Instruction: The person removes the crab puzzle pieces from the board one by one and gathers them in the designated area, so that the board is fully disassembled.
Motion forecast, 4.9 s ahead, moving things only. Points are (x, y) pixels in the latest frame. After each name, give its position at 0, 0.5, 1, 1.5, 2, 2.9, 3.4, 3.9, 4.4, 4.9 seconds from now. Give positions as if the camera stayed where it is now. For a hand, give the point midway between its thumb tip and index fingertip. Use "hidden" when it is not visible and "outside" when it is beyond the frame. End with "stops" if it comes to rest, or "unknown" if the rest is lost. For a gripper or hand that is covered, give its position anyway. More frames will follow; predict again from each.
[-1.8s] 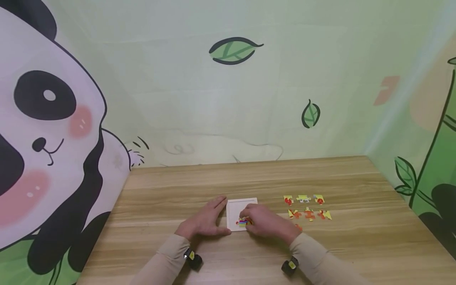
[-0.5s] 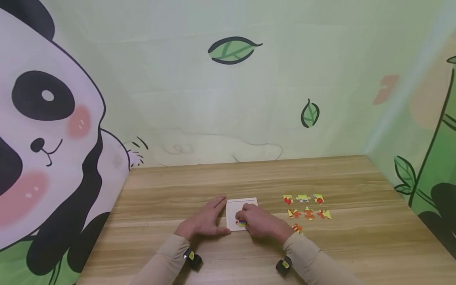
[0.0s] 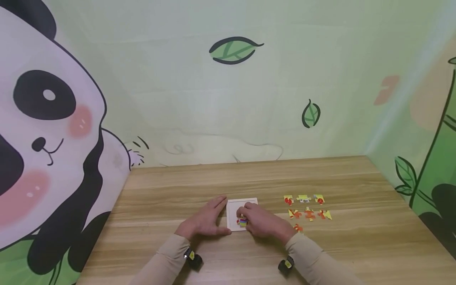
rainbow-striped puzzle piece: (243, 222) (244, 222) (244, 221) (245, 221) (247, 216) (262, 211) (274, 211) (285, 213) (295, 218) (303, 222)
right hand: (239, 216) (240, 216) (241, 215) (241, 215) (242, 213) (254, 207) (265, 205) (276, 208) (284, 211) (290, 215)

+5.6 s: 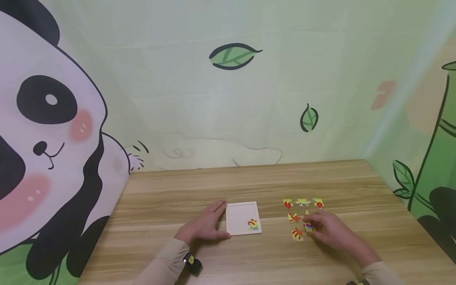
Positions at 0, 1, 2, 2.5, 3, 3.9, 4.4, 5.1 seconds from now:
rainbow-striped puzzle piece: (309, 227) (315, 233) (315, 237) (315, 236) (315, 236) hidden hidden hidden
right hand: (297, 219) (304, 225) (304, 229) (304, 228) (304, 228) (292, 217) (279, 214) (265, 214)

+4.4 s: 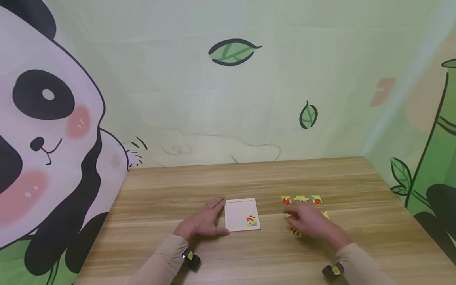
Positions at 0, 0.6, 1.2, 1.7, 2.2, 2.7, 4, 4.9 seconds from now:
right hand: (278, 211) (264, 211) (254, 212) (247, 213) (246, 213) stops

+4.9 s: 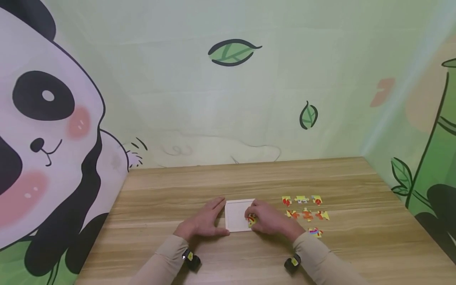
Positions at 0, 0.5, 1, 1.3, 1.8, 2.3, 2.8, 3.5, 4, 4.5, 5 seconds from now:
yellow corner puzzle piece with red crab legs: (252, 220) (253, 219) (255, 217) (257, 214) (262, 213) (275, 213) (287, 215) (302, 219) (310, 222) (319, 224) (325, 227)
right hand: (245, 217) (245, 216) (247, 213) (249, 210) (253, 209) (264, 209) (276, 210) (287, 214) (298, 215) (306, 219) (311, 221)

